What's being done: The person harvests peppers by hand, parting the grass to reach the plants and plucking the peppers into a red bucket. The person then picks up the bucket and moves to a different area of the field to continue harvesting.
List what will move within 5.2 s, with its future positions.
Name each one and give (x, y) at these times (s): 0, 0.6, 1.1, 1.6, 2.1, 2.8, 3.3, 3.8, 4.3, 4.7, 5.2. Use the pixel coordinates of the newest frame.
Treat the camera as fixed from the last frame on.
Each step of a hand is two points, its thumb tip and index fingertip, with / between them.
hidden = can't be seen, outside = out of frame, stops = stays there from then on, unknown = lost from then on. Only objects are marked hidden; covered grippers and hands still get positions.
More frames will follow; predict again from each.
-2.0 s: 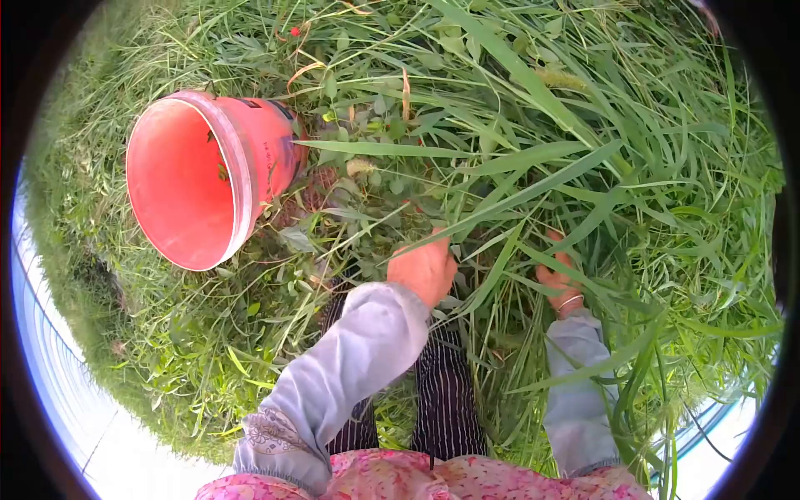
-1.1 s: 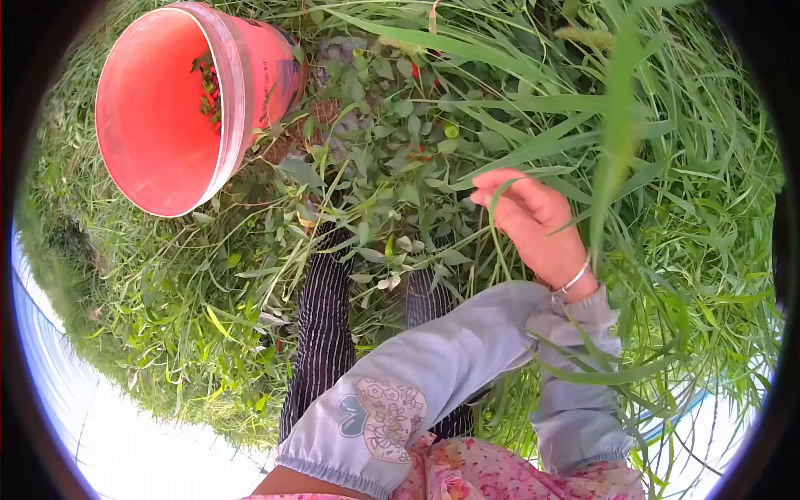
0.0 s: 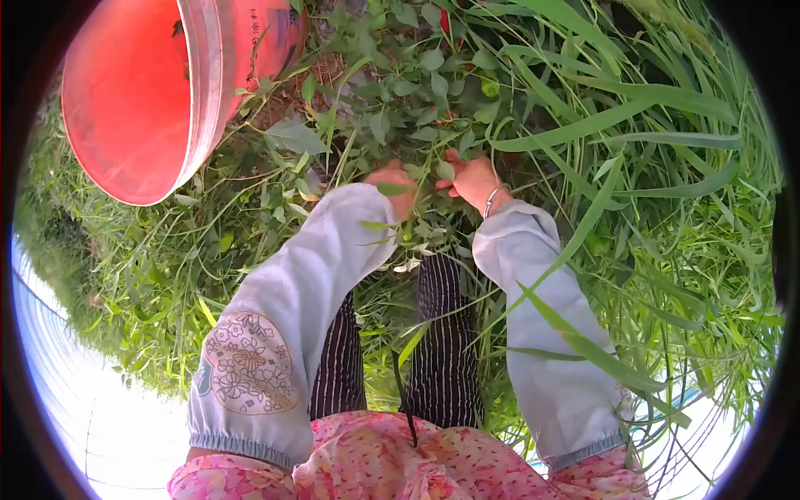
red pepper: (446, 116) (446, 116) hidden hidden hidden (397, 190) (357, 160) (398, 237) (385, 229) (371, 221) (347, 207)
small green pepper: (490, 87) (490, 87) (490, 87) (490, 87) (488, 66) (496, 121) (500, 172) hidden hidden hidden (320, 121)
left hand: (417, 188)/(419, 174) (420, 186)/(416, 177) (396, 205)/(398, 191) (421, 150)/(435, 118) (411, 166)/(411, 142) (392, 146)/(395, 139) (385, 126)/(392, 126) (406, 186)/(427, 176) (330, 136)/(343, 120) (326, 134)/(335, 101) (343, 144)/(317, 83)
right hand: (440, 162)/(436, 162) (434, 163)/(437, 150) (430, 122)/(440, 105) (444, 147)/(447, 128) (472, 84)/(488, 63) (498, 149)/(479, 145) (497, 147)/(471, 118) (420, 141)/(400, 118) (444, 162)/(421, 139) (421, 127)/(402, 68) (345, 73)/(328, 63)

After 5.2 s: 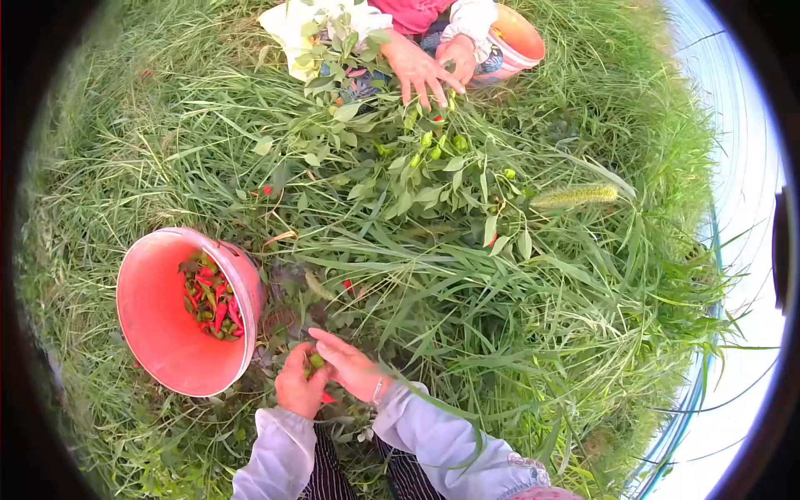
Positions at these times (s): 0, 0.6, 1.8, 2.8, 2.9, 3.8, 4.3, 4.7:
small green pepper: hidden hidden hidden hidden hidden (329, 342) (345, 387) (330, 397)
left hand: (324, 369)/(309, 346) (205, 336)/(198, 312) (381, 338)/(385, 317) (371, 353)/(375, 341) (374, 333)/(377, 319) (295, 350)/(301, 339) (338, 392)/(342, 376) (332, 401)/(326, 394)
right hand: (321, 344)/(308, 335) (399, 319)/(398, 301) (426, 306)/(419, 299) (461, 303)/(459, 281) (454, 307)/(448, 286) (348, 356)/(343, 352) (362, 374)/(357, 371) (358, 377)/(354, 373)

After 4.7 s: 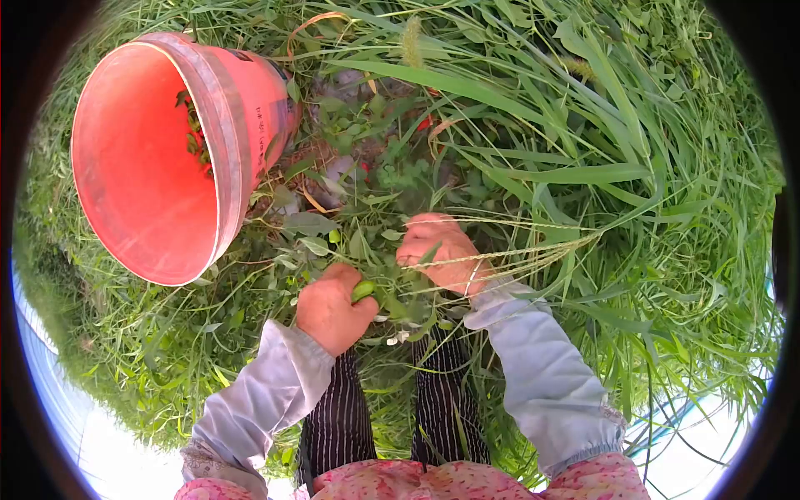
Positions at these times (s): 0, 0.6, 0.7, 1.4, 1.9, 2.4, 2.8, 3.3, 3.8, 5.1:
handful of red peppers: (365, 166) (365, 166) (365, 166) (351, 176) (342, 184) (326, 157) (352, 166) (381, 176) (384, 213) (412, 70)
left hand: (364, 301)/(357, 286) (369, 202)/(372, 190) (364, 221)/(365, 213) (366, 181)/(364, 179) (356, 191)/(353, 186) (345, 165)/(346, 155) (390, 143)/(390, 139) (383, 188)/(373, 185) (388, 219)/(384, 208) (421, 61)/(416, 53)
right hand: (412, 264)/(408, 256) (430, 283)/(419, 276) (435, 284)/(424, 277) (422, 281)/(413, 273) (413, 281)/(405, 271) (413, 282)/(406, 272) (416, 281)/(404, 268) (455, 145)/(454, 135) (427, 132)/(422, 134) (404, 231)/(397, 201)

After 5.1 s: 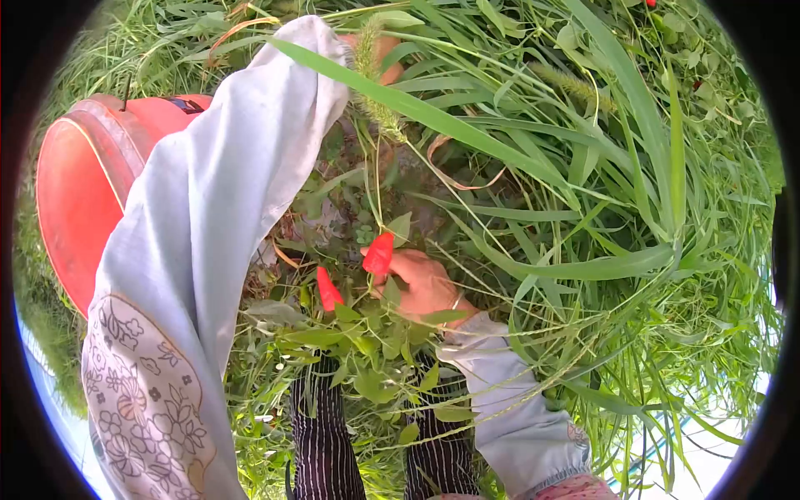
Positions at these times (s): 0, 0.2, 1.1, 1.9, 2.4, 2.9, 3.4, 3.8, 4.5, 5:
handful of red peppers: (379, 112) (384, 85) (356, 332) (355, 290) (395, 348) (76, 310) hidden hidden hidden hidden
left hand: (392, 97)/(386, 87) (381, 108)/(373, 106) (380, 338)/(367, 320) (369, 319)/(373, 293) (402, 370)/(411, 340) (87, 331)/(76, 280) (410, 288)/(431, 270) (352, 238)/(346, 221) (340, 249)/(339, 238) (434, 156)/(442, 127)
right hand: (382, 294)/(372, 262) (380, 296)/(369, 270) (372, 306)/(372, 283) (383, 282)/(379, 267) (410, 266)/(398, 284) (450, 244)/(435, 236) (400, 283)/(392, 262) (402, 255)/(397, 223) (610, 105)/(611, 81) (565, 135)/(555, 113)

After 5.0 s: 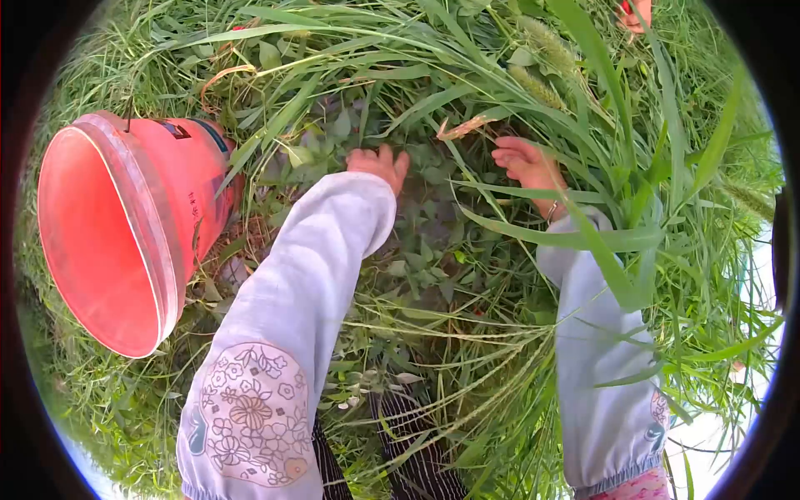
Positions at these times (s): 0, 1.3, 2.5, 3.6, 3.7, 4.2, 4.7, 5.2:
handful of red peppers: hidden hidden (286, 337) (285, 347) (310, 342) (276, 325) (241, 304) hidden
left hand: (387, 185)/(395, 159) (331, 286)/(327, 274) (301, 360)/(297, 325) (305, 364)/(297, 346) (324, 369)/(313, 345) (343, 388)/(337, 382) (260, 321)/(264, 315) (338, 304)/(343, 300)
right hand: (504, 161)/(496, 141) (289, 233)/(291, 210) (328, 353)/(314, 331) (318, 354)/(312, 339) (319, 356)/(314, 339) (317, 355)/(311, 341) (325, 360)/(309, 348) (352, 363)/(328, 346)

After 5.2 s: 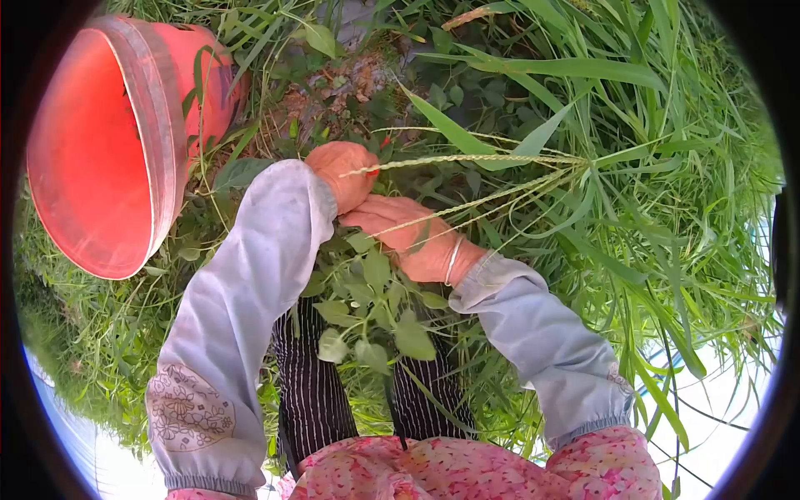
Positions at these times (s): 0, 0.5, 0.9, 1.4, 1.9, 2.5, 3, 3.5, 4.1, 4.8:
handful of red peppers: hidden hidden hidden hidden hidden (175, 233) (222, 268) (266, 296) (243, 294) (359, 142)
left hand: (359, 180)/(364, 177) (361, 193)/(363, 189) (335, 203)/(339, 196) (329, 215)/(332, 207) (325, 215)/(331, 200) (206, 212)/(211, 213) (309, 230)/(293, 218) (288, 296)/(289, 289) (251, 271)/(255, 275) (382, 158)/(372, 148)
right hand: (379, 240)/(352, 221) (469, 162)/(459, 167) (466, 188)/(452, 194) (417, 103)/(428, 89) (369, 229)/(358, 202) (388, 255)/(370, 211) (385, 257)/(361, 239) (389, 255)/(369, 237) (374, 253)/(367, 229) (380, 253)/(369, 238)

